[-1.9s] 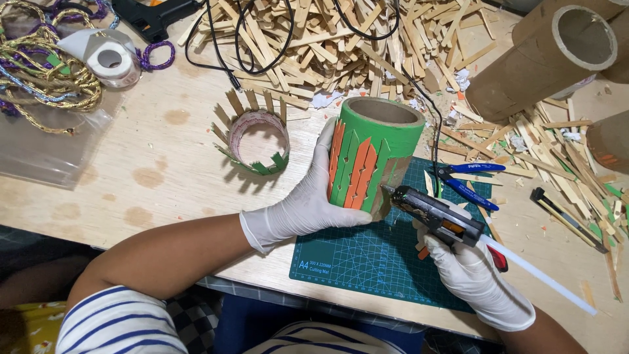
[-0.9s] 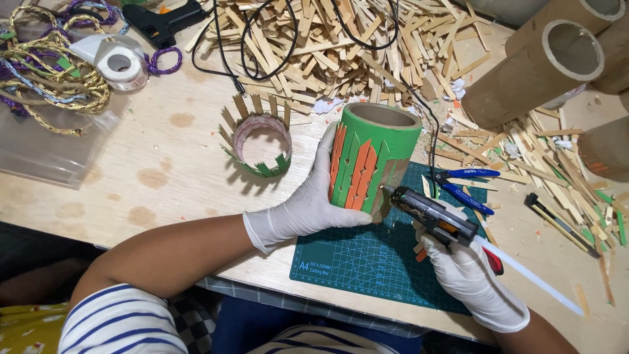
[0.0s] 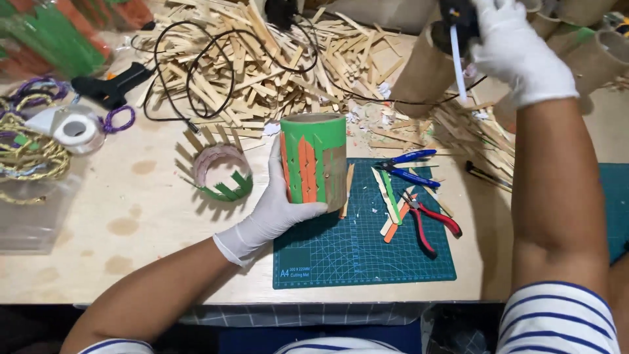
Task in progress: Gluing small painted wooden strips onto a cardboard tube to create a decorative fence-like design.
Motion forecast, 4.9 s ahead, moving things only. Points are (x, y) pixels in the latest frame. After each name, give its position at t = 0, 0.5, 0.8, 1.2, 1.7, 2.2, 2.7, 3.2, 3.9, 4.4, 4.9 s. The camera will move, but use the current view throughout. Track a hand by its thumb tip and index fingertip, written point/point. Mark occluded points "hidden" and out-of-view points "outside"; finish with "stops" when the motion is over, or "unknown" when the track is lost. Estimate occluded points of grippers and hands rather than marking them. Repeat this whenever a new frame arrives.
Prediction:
black hot glue gun with glue stick: (457, 15) (450, 25) (444, 32) stops
green notched wooden strip: (384, 195) (384, 195) (372, 188) (377, 184) (356, 176) (345, 168) (336, 173) (330, 172) stops
left hand: (326, 206)/(282, 133) (325, 210)/(288, 135) (333, 213)/(285, 135) (335, 214)/(286, 135) (334, 218)/(287, 136) (335, 216)/(290, 135) (332, 217)/(288, 136) (333, 215)/(286, 135) (330, 212)/(286, 135) (332, 214)/(287, 135) (327, 205)/(290, 134)
right hand: (469, 47)/outside (410, 165)/(399, 148) (384, 209)/(374, 177) (394, 197)/(372, 166) (357, 195)/(350, 125) (344, 183)/(354, 117) (333, 190)/(344, 129) (332, 185)/(340, 125) (331, 207)/(346, 146) (339, 200)/(349, 162) (330, 214)/(339, 168)

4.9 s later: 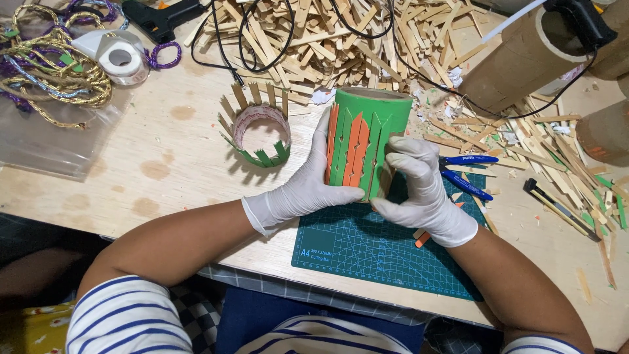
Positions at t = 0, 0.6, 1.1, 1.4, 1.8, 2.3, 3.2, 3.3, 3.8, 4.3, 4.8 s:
green notched wooden strip: (378, 160) (378, 159) (377, 159) (377, 159) (379, 158) (373, 159) (374, 169) (374, 169) (372, 170) (375, 171) (370, 175)
left hand: (368, 197)/(343, 109) (367, 193)/(346, 111) (366, 194)/(346, 111) (366, 193)/(343, 110) (368, 199)/(340, 110) (367, 205)/(334, 108) (368, 202)/(337, 110) (368, 202)/(338, 111) (367, 205)/(335, 111) (368, 214)/(341, 114) (369, 206)/(335, 108)
right hand: (367, 206)/(391, 159) (367, 203)/(388, 150) (365, 206)/(390, 151) (371, 206)/(388, 149) (369, 202)/(377, 158) (384, 208)/(390, 162) (374, 156)/(384, 116) (374, 155)/(384, 117) (375, 160)/(384, 110) (380, 153)/(384, 107) (394, 153)/(400, 103)

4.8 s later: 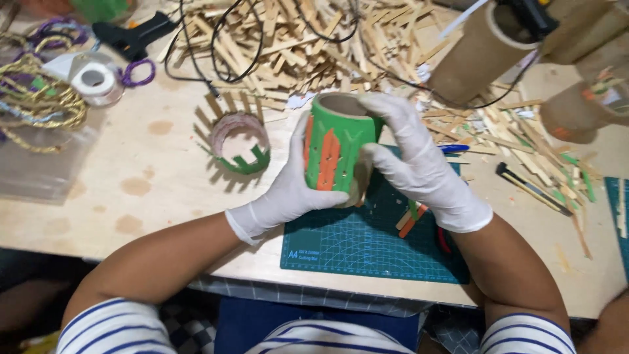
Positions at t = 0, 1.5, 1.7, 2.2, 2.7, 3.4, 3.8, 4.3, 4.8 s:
green-painted cardboard tube with strips: (341, 148) (338, 145) (338, 145) (344, 146) (350, 151) (352, 144) stops
green notched wooden strip: (347, 170) (335, 158) (334, 158) (340, 162) (349, 173) stops
yellow and black utility knife: (533, 189) (478, 183) (475, 179) (442, 196) (415, 189) (408, 172) (404, 174) (400, 171) (392, 181)
left hand: (348, 199)/(307, 109) (334, 183)/(319, 116) (333, 181)/(316, 114) (337, 185)/(315, 113) (342, 197)/(318, 114) (339, 197)/(319, 113) (343, 192)/(326, 110) stops
right hand: (365, 146)/(366, 99) (501, 191)/(498, 178) (521, 193)/(494, 182) (471, 219)/(453, 216) (434, 204)/(420, 177) (455, 178)/(430, 156) (434, 197)/(412, 171) (434, 191)/(409, 167) (436, 191)/(401, 176)

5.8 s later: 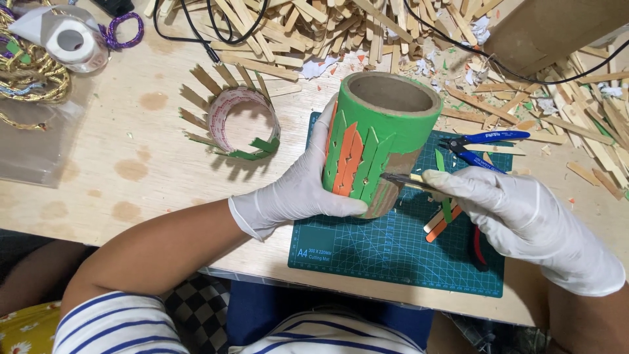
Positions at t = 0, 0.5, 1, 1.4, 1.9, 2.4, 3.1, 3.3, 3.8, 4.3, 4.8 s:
green-painted cardboard tube with strips: (379, 144) (378, 144) (380, 147) (381, 148) (380, 157) (378, 155) (379, 154) (377, 153) (373, 150) stops
green notched wooden strip: (374, 176) (374, 177) (374, 181) (376, 181) (373, 193) (371, 188) (374, 186) (373, 185) (370, 180) stops
yellow and black utility knife: (421, 183) (419, 183) (420, 189) (420, 191) (412, 190) (408, 188) (411, 190) (410, 188) (408, 190) (405, 193) (403, 194)
right hand: (479, 219)/(437, 180) (462, 207)/(432, 181) (462, 208)/(430, 187) (457, 206)/(428, 183) (467, 210)/(421, 186) (473, 201)/(418, 183) (478, 208)/(418, 186) (481, 209)/(419, 183) (464, 198)/(420, 183) (467, 204)/(412, 188) (463, 202)/(411, 188)

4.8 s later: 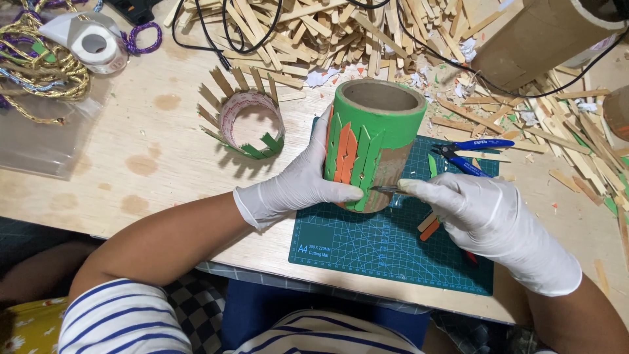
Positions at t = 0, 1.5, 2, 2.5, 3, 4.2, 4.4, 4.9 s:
yellow and black utility knife: (399, 191) (400, 215) (400, 213) (403, 210) (405, 204) (411, 212) stops
right hand: (454, 199)/(407, 184) (421, 220)/(407, 200) (428, 219)/(408, 200) (425, 221)/(411, 199) (422, 212)/(414, 201) (427, 222)/(416, 201) stops

